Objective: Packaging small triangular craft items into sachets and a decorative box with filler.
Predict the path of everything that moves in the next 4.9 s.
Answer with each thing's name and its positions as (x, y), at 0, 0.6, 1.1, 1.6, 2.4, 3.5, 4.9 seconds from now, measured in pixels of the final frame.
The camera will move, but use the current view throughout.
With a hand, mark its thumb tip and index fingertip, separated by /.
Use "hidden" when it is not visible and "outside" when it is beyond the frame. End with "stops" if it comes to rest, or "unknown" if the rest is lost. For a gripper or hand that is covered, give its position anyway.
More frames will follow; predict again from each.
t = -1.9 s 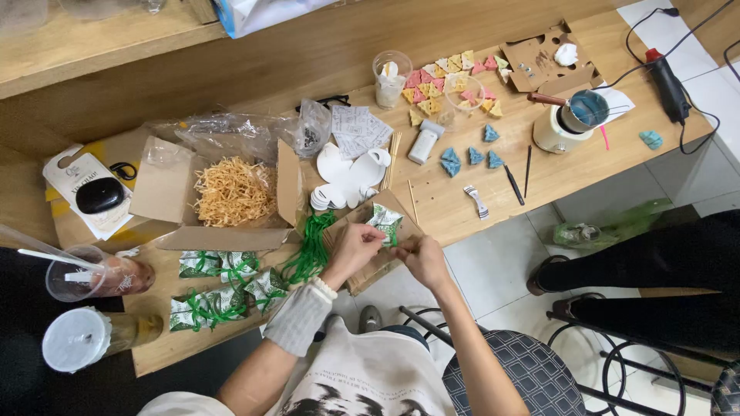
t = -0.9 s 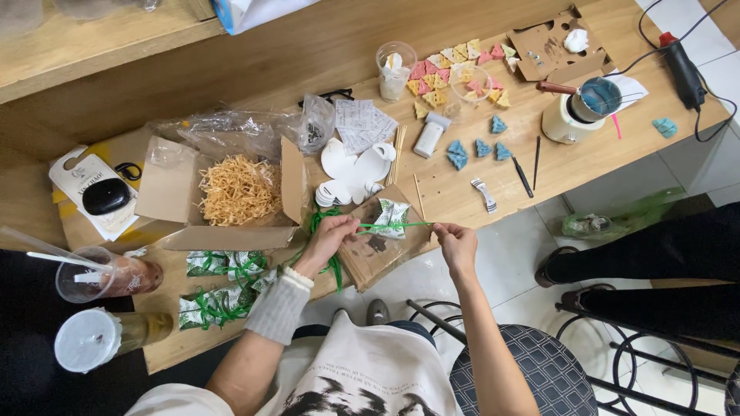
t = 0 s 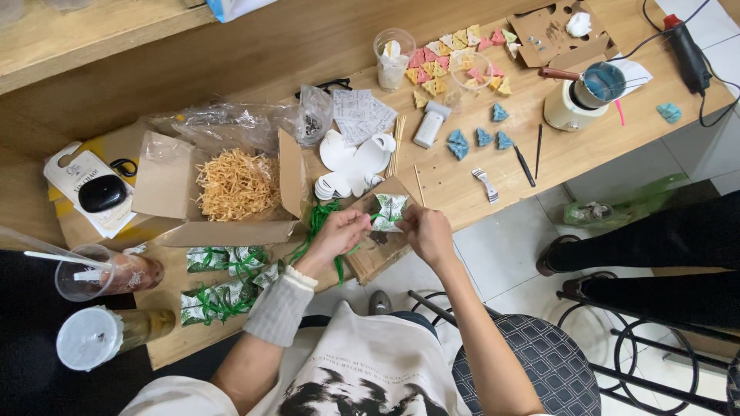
left hand: (365, 218)/(369, 231) (382, 223)/(381, 220) (388, 250)/(381, 247) (387, 226)/(392, 218) (393, 218)/(389, 225) (384, 219)/(379, 225) (386, 228)/(381, 226)
right hand: (400, 223)/(407, 221) (407, 221)/(408, 220) (407, 221)/(410, 224) (409, 232)/(403, 227) (397, 225)/(394, 224) (393, 231)/(390, 224) (397, 228)/(397, 222)

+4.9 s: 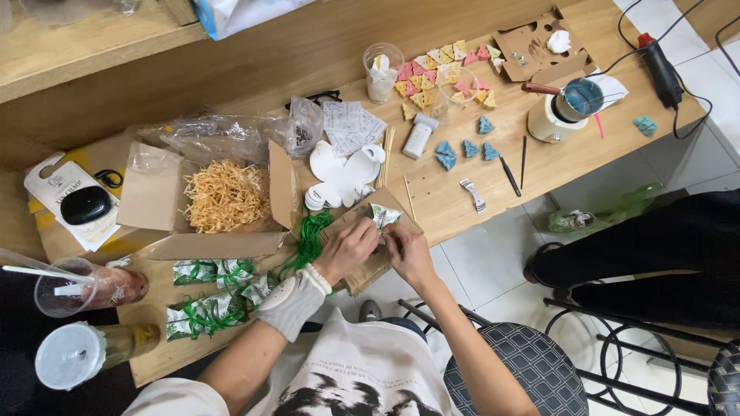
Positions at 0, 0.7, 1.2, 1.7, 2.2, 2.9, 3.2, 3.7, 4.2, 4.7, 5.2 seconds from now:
green and white gift sachet with ribbon: (384, 218) (382, 217) (376, 219) (374, 221) (378, 220) (212, 289) (132, 261) (138, 246) stops
stool with patterned round seat: (515, 372) (515, 372) (515, 372) (515, 372) (515, 372) (515, 372) (515, 372) (515, 372) (533, 410) (581, 413) hidden
left hand: (376, 237)/(371, 235) (374, 235)/(371, 234) (374, 238)/(369, 236) (359, 233)/(351, 231) (366, 232)/(363, 230) (210, 300)/(204, 297) (143, 278)/(133, 271) (164, 249)/(111, 251) (178, 278)/(119, 266) (262, 202)/(203, 195) (477, 90)/(466, 75)
right hand: (388, 236)/(387, 230) (393, 238)/(385, 234) (386, 230)/(384, 234) (395, 225)/(395, 231) (397, 228)/(391, 224) (359, 235)/(353, 242) (349, 244)/(344, 250) (408, 268)/(401, 269) (461, 363)/(493, 343) (520, 395)/(551, 384) (530, 157)/(534, 148)

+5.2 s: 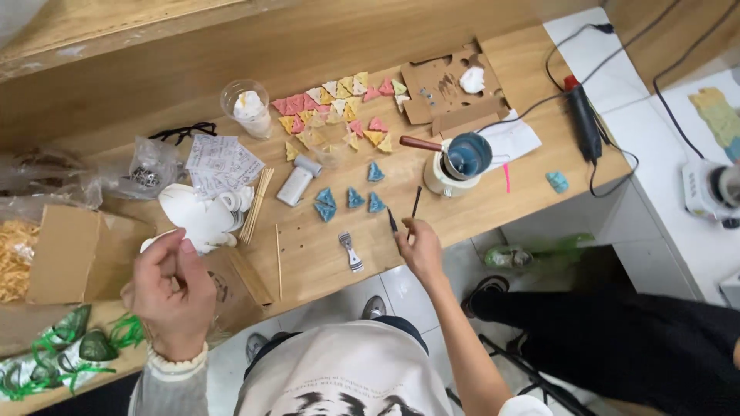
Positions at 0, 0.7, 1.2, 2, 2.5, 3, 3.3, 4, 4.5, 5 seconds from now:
blue triangular wax piece: (376, 203) (381, 203) (361, 235) (361, 236) (378, 227) (368, 232) stops
yellow triangular wax piece: (385, 144) (385, 144) (385, 144) (385, 144) (385, 144) (385, 144) (372, 155) (392, 192) (381, 204) (270, 235)
left hand: (186, 246)/(165, 232) (327, 251)/(315, 232) (350, 238)/(352, 227) (350, 236)/(353, 226) (377, 226)/(373, 219) (382, 171)/(374, 159) (381, 168)/(374, 158) (397, 201)/(375, 179) (390, 216)/(358, 179) (263, 247)/(249, 225)
right hand: (397, 233)/(405, 220) (371, 211)/(386, 197) (373, 234)/(364, 223) (408, 206)/(402, 217) (454, 238)/(449, 245) (474, 221)/(485, 234) (481, 212)/(489, 221) (424, 195)/(416, 187) (403, 192)/(391, 193) (330, 196)/(342, 179)

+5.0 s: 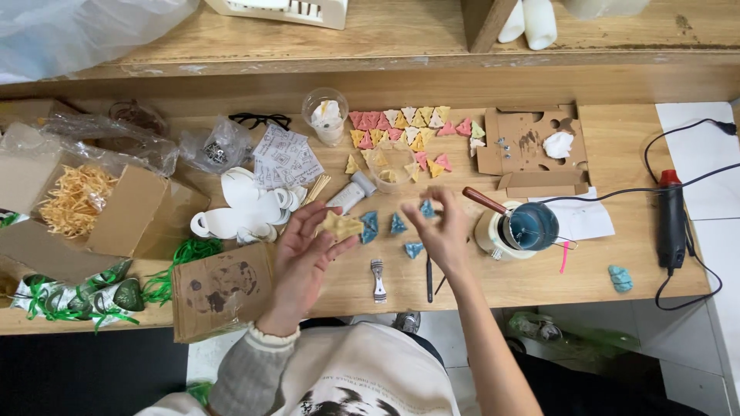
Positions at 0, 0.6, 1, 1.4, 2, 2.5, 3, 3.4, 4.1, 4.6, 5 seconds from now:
yellow triangular wax piece: (341, 225) (275, 229) (339, 211) (348, 228) (403, 256) (423, 250) (424, 246) (423, 246) (423, 242) (415, 242) (415, 241)
clear plastic cup with wax scraps: (393, 165) (411, 188) (418, 263) (425, 275) stops
small metal scraper: (378, 280) (378, 280) (378, 280) (391, 276) (414, 265) (437, 255) (434, 254) (429, 262) (424, 257) stops
left hand: (330, 233)/(326, 205) (259, 234)/(260, 210) (325, 209)/(331, 186) (330, 229)/(344, 212) (391, 243)/(407, 237) (415, 243)/(427, 234) (416, 239)/(428, 228) (416, 239)/(427, 230) (416, 238)/(425, 228) (410, 232)/(418, 224) (409, 231)/(419, 224)
right hand: (407, 207)/(425, 195) (401, 216)/(442, 153) (408, 289)/(437, 240) (378, 306)/(383, 291) (417, 318)/(415, 293) (443, 272)/(447, 255) (442, 276)/(444, 255) (438, 283)/(438, 264) stops

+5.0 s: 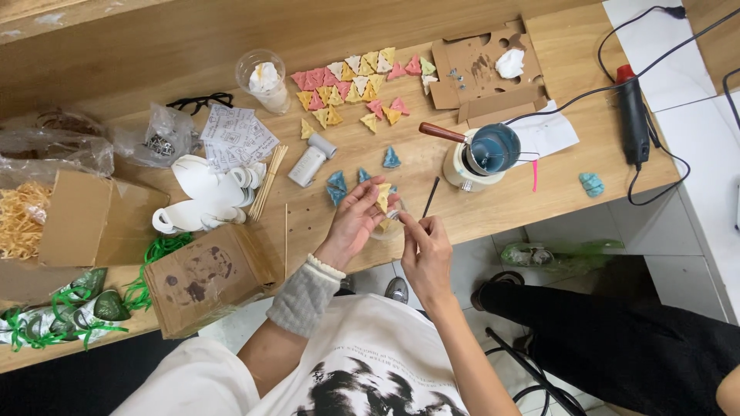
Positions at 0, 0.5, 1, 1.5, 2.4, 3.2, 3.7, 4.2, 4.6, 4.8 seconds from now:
small metal scraper: (395, 216) (390, 201) (396, 197) (400, 200) (391, 207) (394, 212) (402, 210) (413, 218) (411, 219) (406, 212)
right hand: (407, 229)/(402, 214) (400, 214)/(394, 195) (411, 214)/(396, 195) (414, 217)/(399, 199) (404, 216)/(393, 200) (403, 225)/(393, 208) (405, 227)/(396, 211) (423, 219)/(423, 217) (422, 221)/(423, 222) (424, 222)/(420, 212)

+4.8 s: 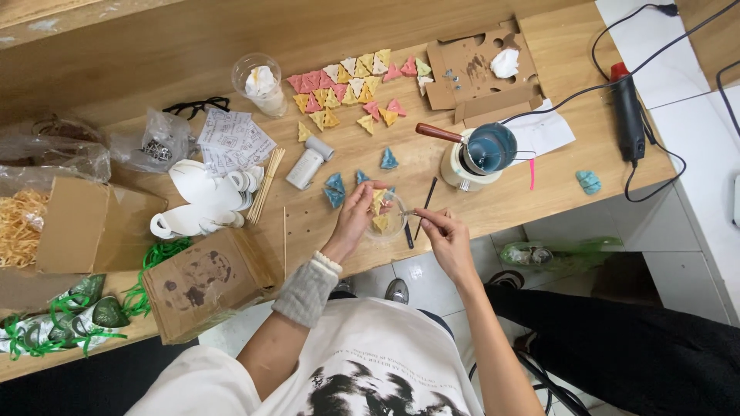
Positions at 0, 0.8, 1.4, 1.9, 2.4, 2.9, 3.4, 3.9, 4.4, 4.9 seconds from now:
yellow triangular wax piece: (378, 201) (382, 206) (384, 202) (357, 218) (367, 216) (389, 211) (386, 207) (377, 202) (379, 199) (384, 200)
small metal scraper: (405, 211) (418, 222) (455, 215) (471, 219) stops
thin black brush: (428, 200) (428, 200) (428, 200) (443, 204) (484, 193) hidden (527, 253) (520, 232) (529, 226) (522, 220)
left hand: (369, 186)/(385, 187) (383, 190)/(392, 190) (381, 193)/(391, 192) (339, 206)/(359, 201) (355, 203)/(369, 199) (400, 204)/(403, 204) (393, 202)/(394, 200) (375, 183)/(386, 187) (374, 180)/(387, 185) (379, 182)/(395, 186)
right hand: (423, 222)/(419, 212) (428, 233)/(417, 223) (453, 221)/(450, 212) (420, 214)/(429, 217) (451, 202)/(447, 190) (463, 209)/(457, 211) (423, 219)/(425, 224) (417, 217)/(420, 220) (418, 218)/(418, 221) (419, 213)/(415, 218)

